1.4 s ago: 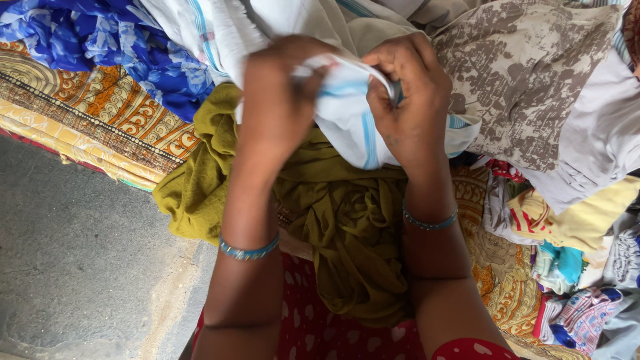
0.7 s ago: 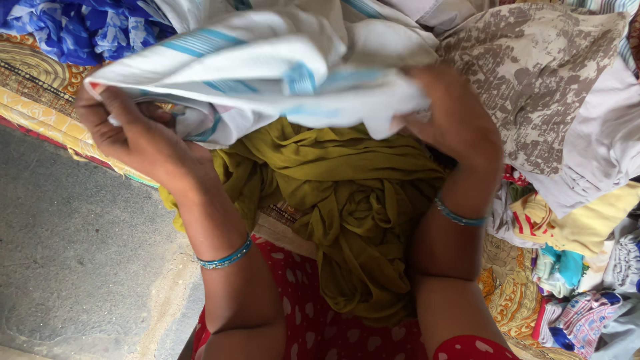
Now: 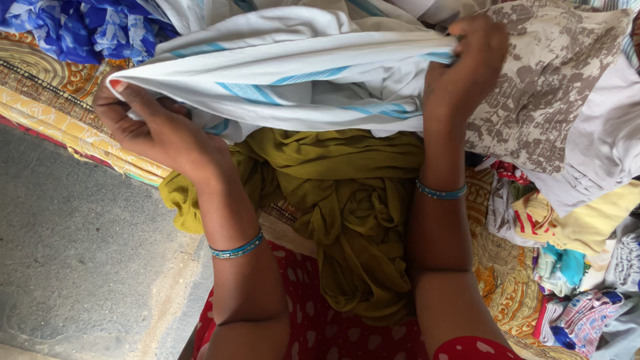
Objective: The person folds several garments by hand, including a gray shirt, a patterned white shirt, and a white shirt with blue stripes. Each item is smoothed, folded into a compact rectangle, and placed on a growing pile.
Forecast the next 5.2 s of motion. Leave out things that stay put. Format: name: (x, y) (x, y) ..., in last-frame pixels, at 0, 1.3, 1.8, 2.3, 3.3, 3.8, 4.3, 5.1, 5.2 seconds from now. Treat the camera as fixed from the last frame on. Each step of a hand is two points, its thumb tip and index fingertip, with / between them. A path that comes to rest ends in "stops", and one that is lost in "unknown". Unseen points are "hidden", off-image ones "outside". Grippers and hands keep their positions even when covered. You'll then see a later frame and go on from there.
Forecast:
white cloth with blue stripes: (300, 65) (292, 74) (292, 68) (293, 69) (286, 67) (286, 68) (285, 69) (286, 75) (282, 75)
left hand: (120, 85)/(135, 84) (122, 69)/(137, 60) (150, 62)/(159, 54) (150, 60)/(162, 56) (135, 68)/(142, 64) (134, 67)/(137, 60) (132, 67)/(129, 59) (127, 63)/(115, 59) (103, 84)/(66, 74)
right hand: (441, 44)/(448, 31) (327, 117)/(326, 89) (299, 127)/(295, 99) (295, 135)/(291, 112) (285, 147)/(292, 111) (307, 111)/(314, 106) (320, 103)/(341, 98) (328, 68)/(333, 70) (327, 72)/(332, 72)

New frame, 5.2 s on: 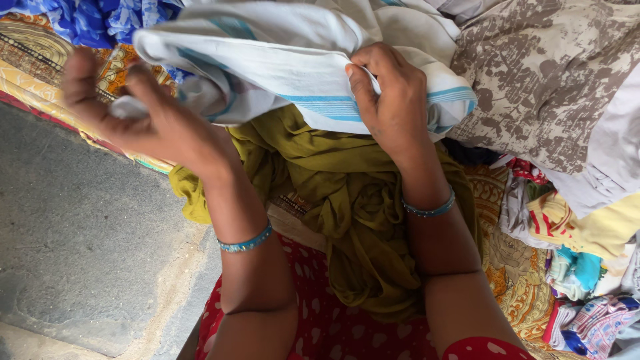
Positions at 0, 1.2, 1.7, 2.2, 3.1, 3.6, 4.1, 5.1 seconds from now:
white cloth with blue stripes: (305, 65) (313, 59) (317, 60) (317, 61) (312, 62) (322, 64) (327, 64) (330, 68)
left hand: (127, 65)/(91, 53) (214, 31)/(206, 31) (289, 70)/(279, 5) (274, 77)/(274, 46) (253, 52)/(251, 45) (268, 50)/(270, 32) (265, 45)/(263, 36) (239, 43)/(235, 40)
right hand: (351, 64)/(356, 64) (380, 68)/(387, 61) (380, 51)/(392, 55) (393, 43)/(404, 43) (344, 96)/(348, 91) (457, 39)/(456, 31) (429, 63)/(420, 53) (431, 79)/(428, 68)

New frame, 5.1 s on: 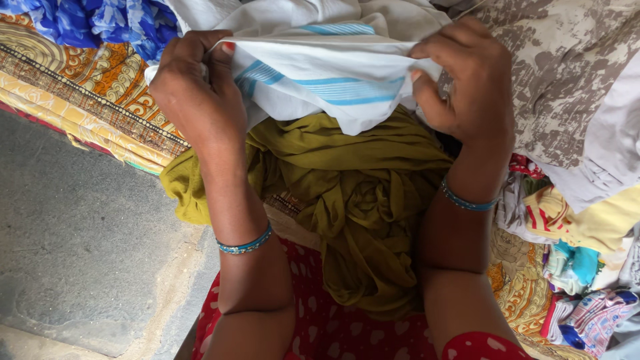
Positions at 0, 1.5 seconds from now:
left hand: (226, 40)/(222, 37) (309, 50)/(288, 42)
right hand: (423, 70)/(421, 59) (436, 22)/(433, 18)

